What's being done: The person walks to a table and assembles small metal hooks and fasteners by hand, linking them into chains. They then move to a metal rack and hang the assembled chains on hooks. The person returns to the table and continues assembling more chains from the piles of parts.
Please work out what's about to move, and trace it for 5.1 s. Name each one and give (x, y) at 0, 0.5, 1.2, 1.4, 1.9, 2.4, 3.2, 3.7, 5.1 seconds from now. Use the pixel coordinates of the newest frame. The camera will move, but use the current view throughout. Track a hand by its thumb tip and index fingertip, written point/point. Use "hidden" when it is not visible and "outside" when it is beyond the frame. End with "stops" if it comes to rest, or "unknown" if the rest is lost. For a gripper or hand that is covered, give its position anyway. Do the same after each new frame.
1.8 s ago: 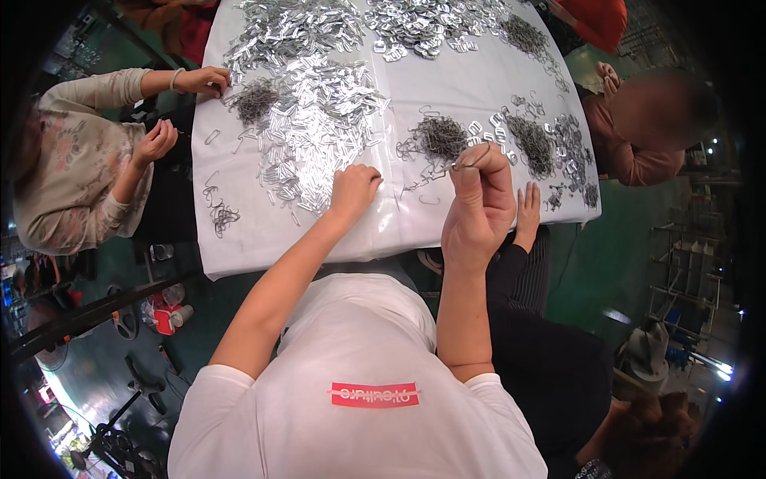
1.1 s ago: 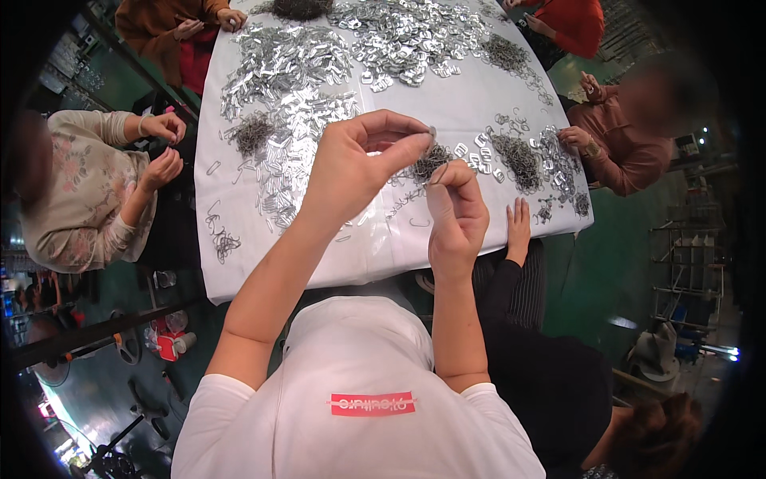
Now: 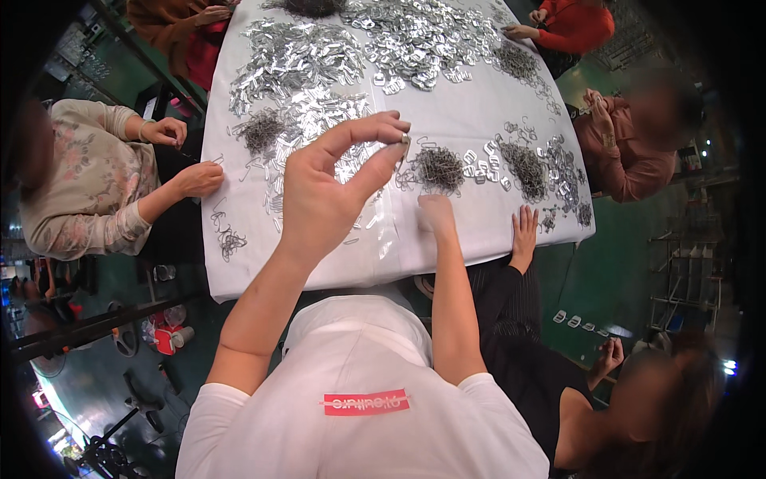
chain of metal hooks and clips: (403, 146) (408, 168) (425, 206) (440, 200) (416, 193) (410, 168) (413, 151) (397, 153) (303, 431)
wire hook: hidden (431, 156) (494, 165) (516, 160) (503, 127) (445, 118) hidden hidden hidden
wire hook: hidden hidden hidden hidden hidden hidden hidden (367, 210) (401, 257)
left hand: (397, 155)/(401, 140) (396, 173)/(400, 153) (365, 216)/(359, 210) (376, 230)/(373, 223) (359, 216)/(359, 210) (440, 79)/(438, 68) (458, 49)/(466, 31) outside (281, 417)/(291, 407)
right hand: (417, 196)/(420, 199) (420, 173)/(423, 168) (466, 183)/(474, 170) (485, 178)/(496, 163) (477, 150)/(483, 139) (433, 138)/(438, 134) (405, 191)/(412, 159) (376, 210)/(373, 204) (398, 257)/(401, 254)

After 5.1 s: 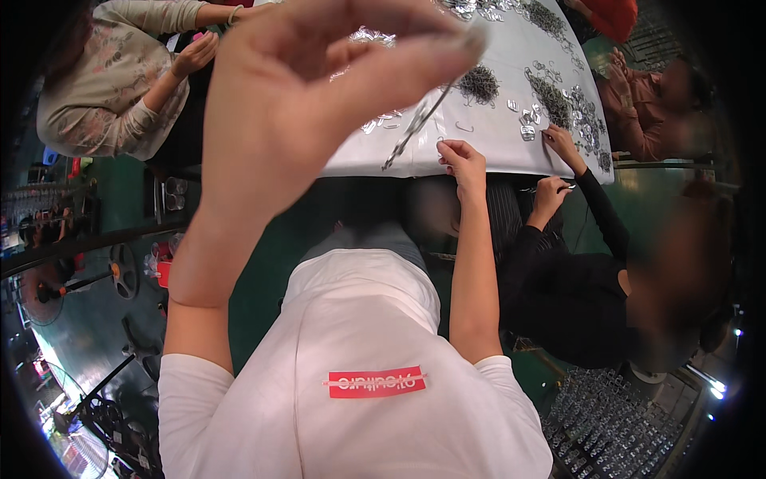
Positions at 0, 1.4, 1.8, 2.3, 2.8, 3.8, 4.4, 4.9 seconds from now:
chain of metal hooks and clips: (416, 122) (429, 199) (415, 185) (418, 167) (411, 171) (376, 173) (381, 174) (391, 176)
wire hook: (440, 146) (446, 197) (424, 187) (420, 169) hidden hidden hidden hidden
flat silver clip: hidden hidden (389, 129) (419, 158) (414, 166) hidden hidden hidden
left hand: (409, 58)/(431, 36) (399, 167)/(400, 159) (392, 136)/(391, 127) (417, 156)/(415, 152) (408, 172)/(408, 165) (381, 189)/(381, 179) (386, 193)/(385, 182) (395, 194)/(396, 183)
right hand: (439, 145)/(440, 144) (442, 202)/(447, 199) (418, 193)/(424, 186) (417, 176)/(422, 171) (408, 183)/(413, 177) (351, 129)/(342, 110) (339, 143)/(334, 117) (422, 114)/(430, 95)

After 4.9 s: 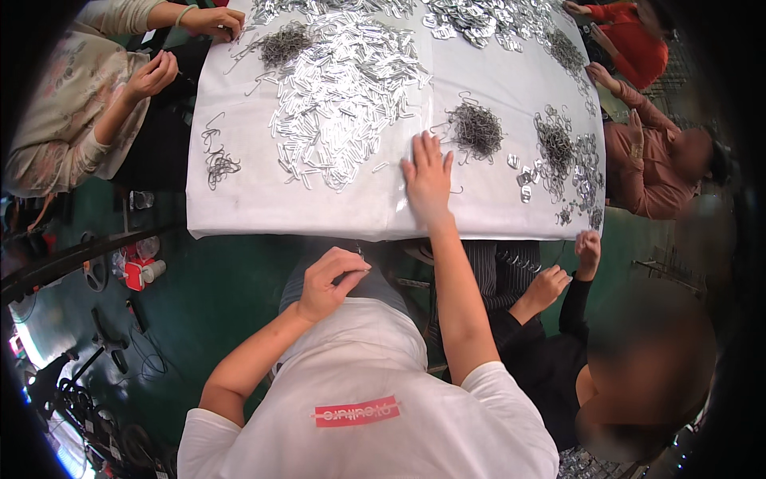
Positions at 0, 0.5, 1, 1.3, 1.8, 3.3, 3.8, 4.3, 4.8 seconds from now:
chain of metal hooks and clips: (360, 254) (370, 262) (358, 262) (362, 259) (373, 280) (376, 281) (381, 273) (384, 270) (384, 279)
tangled clump of wire hooks: (476, 128) (476, 128) (472, 124) (452, 130) (459, 126) stops
wire hook: hidden hidden hidden hidden (416, 155) (437, 205) (441, 195) (443, 193) (439, 218)
left hand: (363, 273)/(365, 265) (369, 283)/(371, 276) (366, 284)/(368, 278) (364, 282)/(367, 275) (369, 285)/(372, 278) (376, 283)/(379, 278) (381, 276)/(383, 271) (384, 273)/(387, 267) (383, 281)/(386, 275)
right hand: (407, 161)/(421, 138) (422, 175)/(424, 157) (467, 132)/(484, 120) (467, 141)/(472, 124) (421, 160)/(420, 155) (432, 211)/(433, 209) (438, 202)/(442, 198) (444, 199)/(447, 194) (449, 208)/(456, 202)

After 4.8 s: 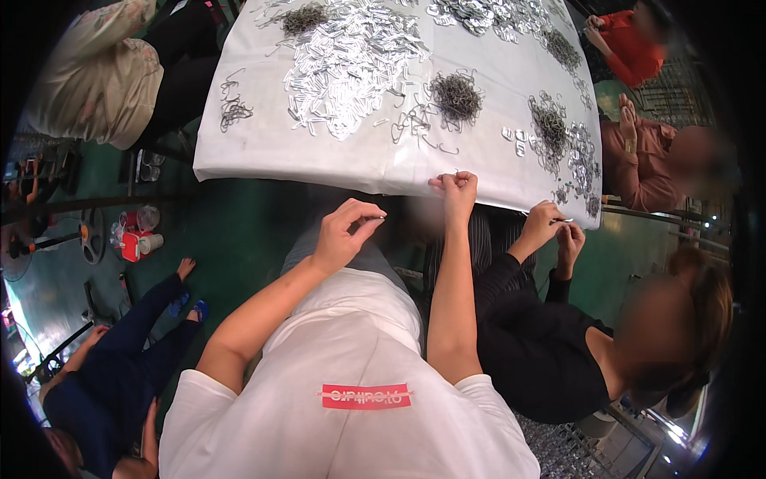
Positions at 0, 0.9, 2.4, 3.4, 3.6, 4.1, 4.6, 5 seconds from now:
chain of metal hooks and clips: (378, 218) (373, 213) (378, 213) (385, 206) (384, 208) (373, 199) (371, 203) (371, 208)
wire hook: (436, 182) (451, 163) (392, 216) (383, 212) hidden hidden hidden hidden
left hand: (377, 221)/(380, 214) (373, 216)/(376, 209) (370, 191)/(372, 177) (385, 197)/(392, 187) (380, 202)/(385, 191) (369, 197)/(373, 187) (369, 206)/(374, 198) (369, 213)/(373, 205)
right hand: (446, 172)/(452, 169) (447, 169)/(451, 163) (390, 220)/(396, 218) (384, 219)/(389, 216) (380, 217)/(387, 215) (370, 210)/(377, 205) (421, 166)/(424, 163) (420, 144)/(426, 144)

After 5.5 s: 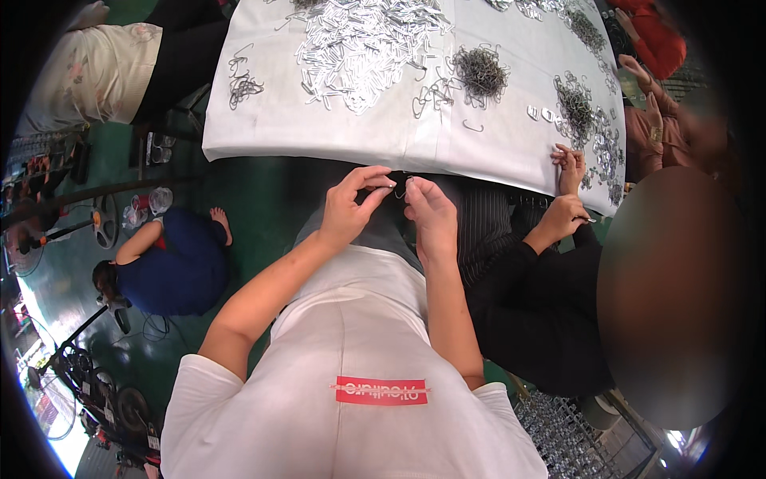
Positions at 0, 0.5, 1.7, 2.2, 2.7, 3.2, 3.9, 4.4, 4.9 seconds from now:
wire hook: (401, 189) (406, 173) (399, 181) hidden hidden hidden hidden hidden hidden
wire hook: hidden hidden hidden hidden (450, 93) (445, 119) (410, 175) (409, 181) (402, 174)
left hand: (384, 191)/(386, 171) (390, 180)/(387, 159) (395, 169)/(396, 163) (382, 182)/(387, 172) (387, 184)/(394, 173) (395, 181)/(399, 173) (392, 185)/(398, 173) (330, 101)/(330, 93) (369, 124)/(371, 115)
right hand: (409, 184)/(406, 182) (410, 175)/(409, 172) (397, 186)/(399, 183) (392, 189)/(396, 184) (456, 91)/(458, 92) (453, 127)/(449, 128) (410, 179)/(413, 177) (408, 186)/(413, 184) (397, 180)/(400, 180)

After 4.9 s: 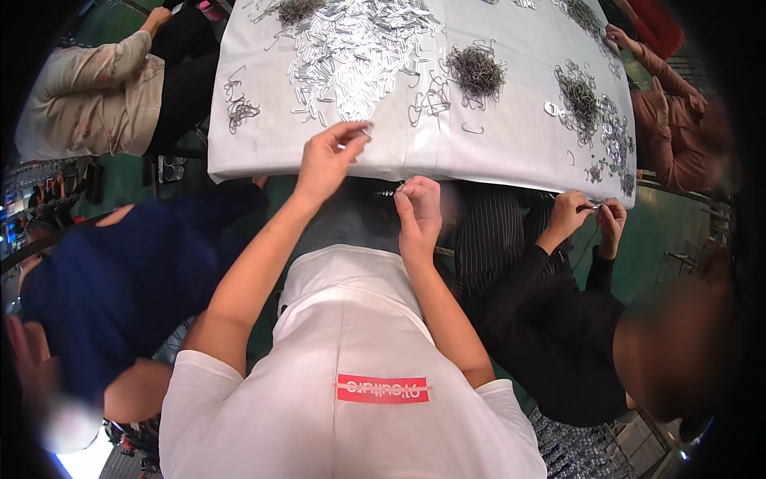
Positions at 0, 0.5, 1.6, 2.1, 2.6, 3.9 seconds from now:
wire hook: hidden hidden (432, 118) (442, 140) (409, 202) (413, 195)
flat silver clip: (365, 135) (393, 177) (395, 192) (396, 193) (397, 199) hidden
left hand: (365, 139)/(366, 129) (388, 180)/(388, 175) (391, 196)/(393, 188) (390, 202)/(392, 191) (392, 207)/(396, 193) (379, 124)/(379, 114)
right hand: (396, 194)/(399, 193) (392, 192)/(397, 189) (432, 123)/(438, 127) (448, 138)/(458, 135) (415, 200)/(417, 196) (409, 200)/(412, 196)

